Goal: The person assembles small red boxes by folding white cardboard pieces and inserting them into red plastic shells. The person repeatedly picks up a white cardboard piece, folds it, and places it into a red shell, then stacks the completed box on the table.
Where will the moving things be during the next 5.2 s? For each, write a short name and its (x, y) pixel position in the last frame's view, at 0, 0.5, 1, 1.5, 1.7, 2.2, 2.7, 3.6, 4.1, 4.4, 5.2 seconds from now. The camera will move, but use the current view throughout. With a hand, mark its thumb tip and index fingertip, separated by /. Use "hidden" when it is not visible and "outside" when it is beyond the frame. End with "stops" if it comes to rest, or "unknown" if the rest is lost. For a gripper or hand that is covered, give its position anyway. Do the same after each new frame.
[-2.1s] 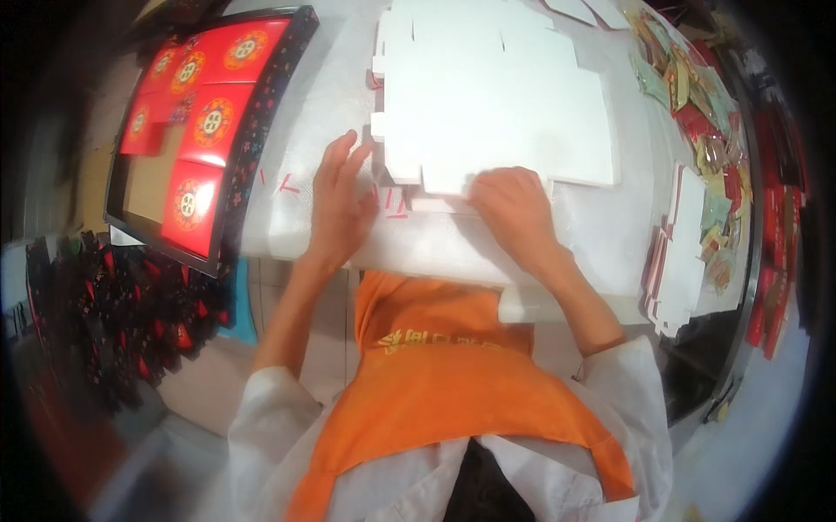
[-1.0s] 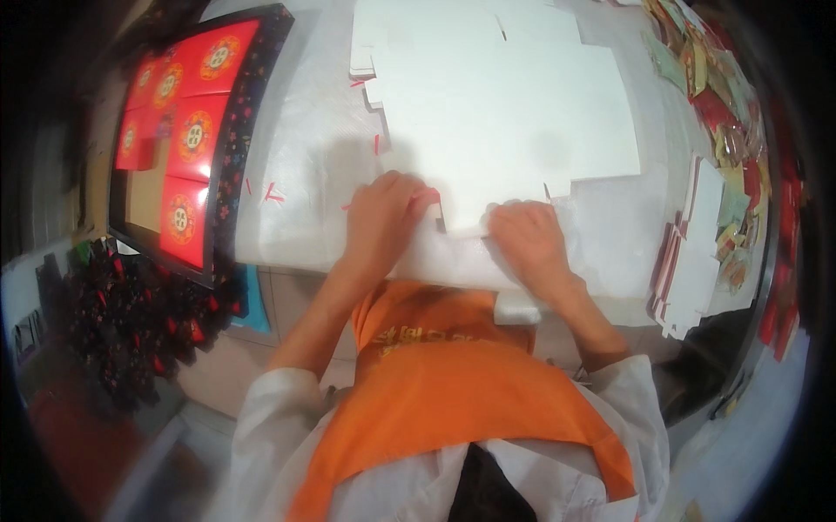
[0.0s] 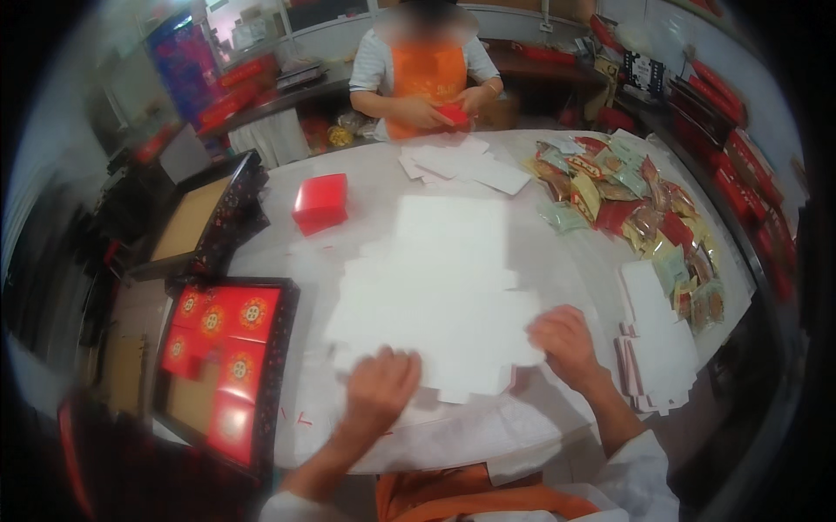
stack of white cardboard box blanks: (441, 303) (422, 342) (417, 321) (419, 327) (418, 333) (423, 345) (423, 343) (418, 350) (418, 351) (421, 349) (416, 364)
left hand: (403, 373)/(410, 359) (420, 410)/(427, 394) (427, 391)/(418, 383) (424, 387)/(420, 367) (424, 405)/(424, 395) (459, 412)/(458, 406) (458, 409)/(456, 395) (418, 414)/(406, 411) (383, 435)/(384, 418) (394, 414)/(408, 392) (423, 422)/(437, 406)
right hand: (541, 344)/(536, 340) (477, 405)/(467, 391) (461, 372)/(463, 363) (458, 374)/(462, 363) (471, 395)/(470, 385) (478, 407)/(481, 398) (467, 404)/(474, 396) (470, 407)/(477, 399) (451, 417)/(446, 413) (461, 409)/(453, 407) (506, 378)/(499, 371)

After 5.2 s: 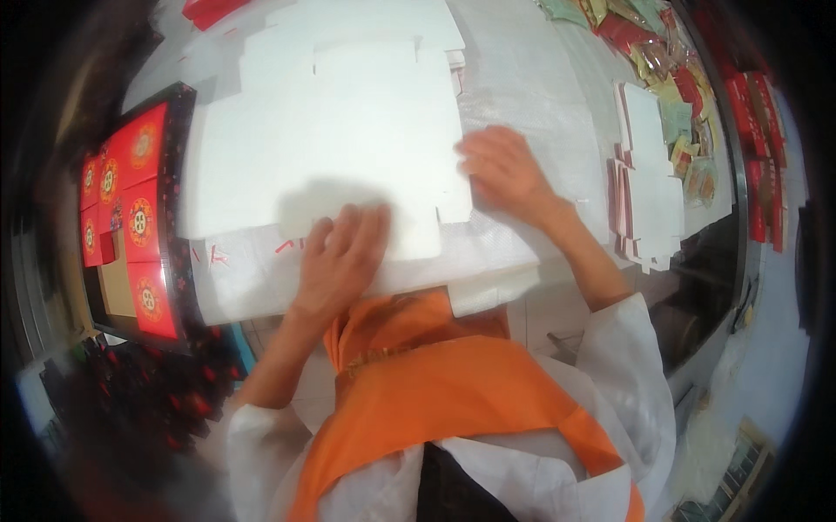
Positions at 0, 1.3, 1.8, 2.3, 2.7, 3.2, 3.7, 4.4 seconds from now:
stack of white cardboard box blanks: (346, 150) (331, 160) (324, 166) (326, 162) (323, 145) (325, 152) (324, 148) (315, 142)
left hand: (362, 235)/(379, 211) (375, 245)/(386, 214) (376, 246)/(388, 219) (367, 256)/(371, 215) (371, 206)/(358, 173) (360, 238)/(375, 215) (381, 239)/(381, 222) (380, 220)/(378, 219)
right hand: (477, 174)/(469, 163) (445, 229)/(446, 197) (411, 145)/(414, 104) (411, 258)/(406, 225) (403, 191)/(406, 179) (420, 223)/(407, 212) (432, 215)/(423, 206) (379, 173)/(357, 135)

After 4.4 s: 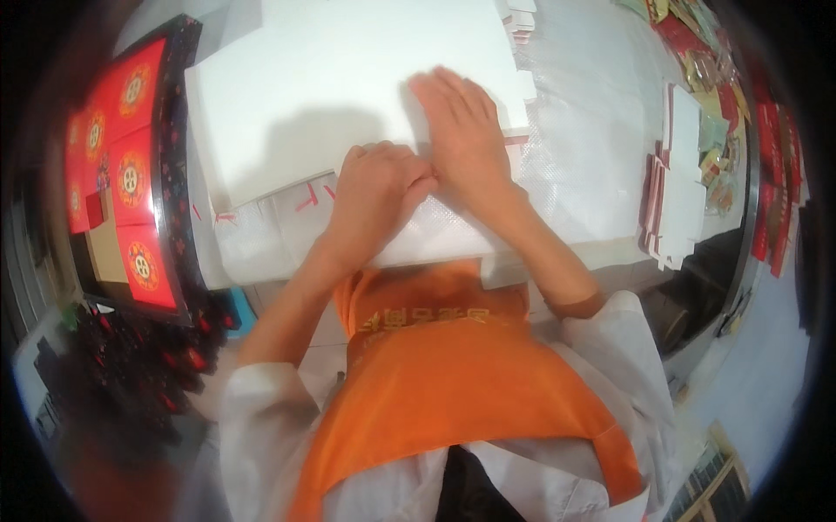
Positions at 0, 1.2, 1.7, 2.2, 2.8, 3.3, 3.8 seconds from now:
stack of white cardboard box blanks: (359, 85) (356, 85) (374, 108) (375, 96) (396, 124) (406, 114) (410, 28)
left hand: (427, 183)/(424, 181) (343, 191)/(335, 162) (378, 207)/(372, 183) (375, 177)/(357, 152) (264, 190)/(278, 161) (376, 234)/(388, 203) (412, 11)/outside
right hand: (430, 130)/(415, 83) (456, 185)/(444, 172) (480, 207)/(468, 196) (462, 211)/(446, 196) (561, 172)/(553, 171) (489, 165)/(465, 119) (463, 117)/(461, 94)

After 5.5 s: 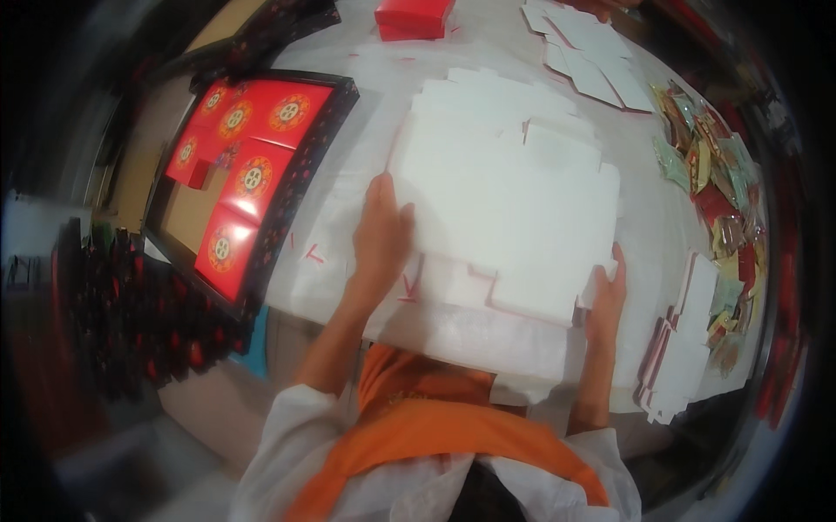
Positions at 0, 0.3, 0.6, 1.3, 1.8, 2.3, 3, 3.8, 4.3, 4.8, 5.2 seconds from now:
red and white cardboard box: hidden hidden hidden hidden (503, 222) (508, 215) (522, 215) (484, 307) (482, 323) (479, 323) (484, 328)
left hand: (406, 207)/(383, 176) (405, 209)/(391, 181) (388, 173)/(389, 168) (378, 183)/(373, 178) (370, 197)/(362, 185) (364, 212)/(358, 200) (364, 266)/(364, 233) (464, 279)/(457, 253) (467, 281)/(456, 268) (468, 286)/(460, 274) (471, 289)/(460, 282)
right hand: (601, 268)/(612, 245) (598, 271)/(609, 249) (593, 273)/(607, 251) (598, 273)/(609, 250) (596, 267)/(599, 249) (623, 219)/(628, 198) (623, 279)/(631, 249) (574, 334)/(562, 296) (534, 278)/(511, 267) (522, 285)/(500, 277) (519, 293)/(502, 268)

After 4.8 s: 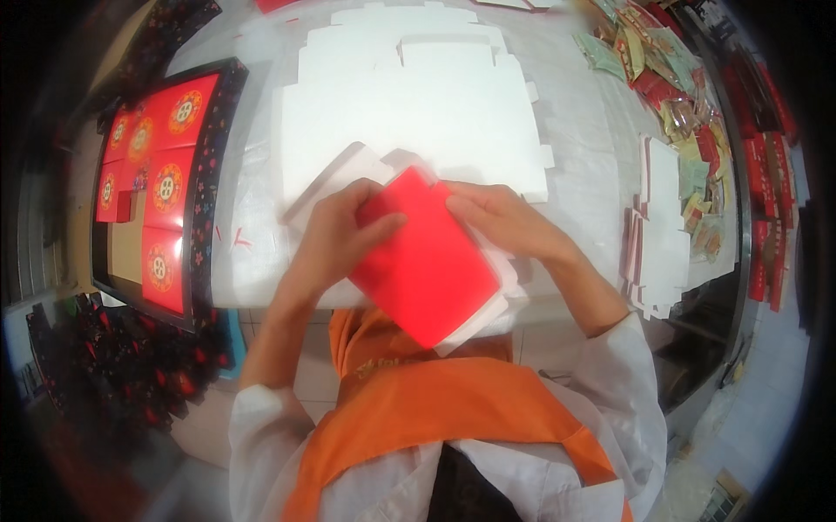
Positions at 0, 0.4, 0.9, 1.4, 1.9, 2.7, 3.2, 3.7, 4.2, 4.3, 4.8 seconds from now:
red and white cardboard box: (421, 254) (427, 258) (428, 267) (424, 271) (415, 247) (362, 119) (362, 137) (361, 139) (365, 150) (374, 153) (366, 149)
left hand: (397, 218)/(385, 208) (399, 220)/(387, 216) (403, 226)/(399, 227) (407, 226)/(406, 226) (382, 190)/(382, 192) (391, 223)/(382, 194) unknown
right hand: (454, 200)/(430, 198) (452, 208)/(429, 188) (448, 225)/(428, 194) (445, 233)/(426, 199) (467, 256)/(448, 189) (450, 196)/(454, 151) (435, 192)/(437, 152) (444, 187)/(433, 157) (450, 188)/(438, 158) (453, 187)/(436, 157) (443, 214)/(438, 178)

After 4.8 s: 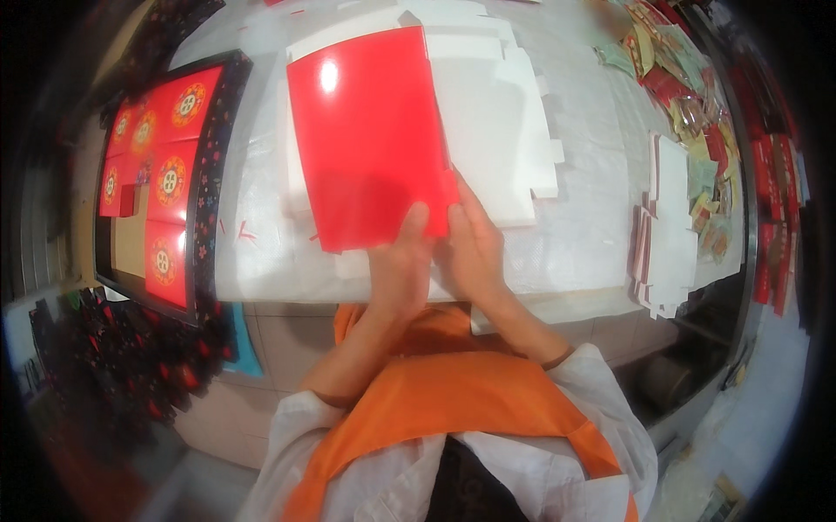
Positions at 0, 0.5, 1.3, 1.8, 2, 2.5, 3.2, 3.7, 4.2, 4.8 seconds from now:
red and white cardboard box: (374, 141) (365, 145) (435, 277) (447, 300) (447, 296) (449, 296) (450, 301) (453, 249) (395, 149) (402, 165)
pale green snack packet: (617, 59) (617, 59) (617, 59) (617, 59) (617, 59) (617, 59) (617, 59) (617, 59) (602, 58) (516, 94)
left hand: (417, 204)/(400, 174) (419, 210)/(399, 182) (390, 248)/(359, 197) (393, 259)/(383, 248) (401, 258)/(377, 240) (404, 249)/(406, 247) (392, 253)/(388, 272) (382, 234)/(375, 149) (323, 180)/(286, 162) (351, 207)/(304, 185)
right hand: (452, 208)/(447, 171) (436, 219)/(439, 171) (475, 270)/(504, 202) (505, 236)/(491, 231) (505, 234)/(503, 229) (499, 233)/(491, 231) (490, 248)/(486, 251) (553, 150)/(558, 135) (588, 57)/(595, 43) (522, 105)/(517, 73)

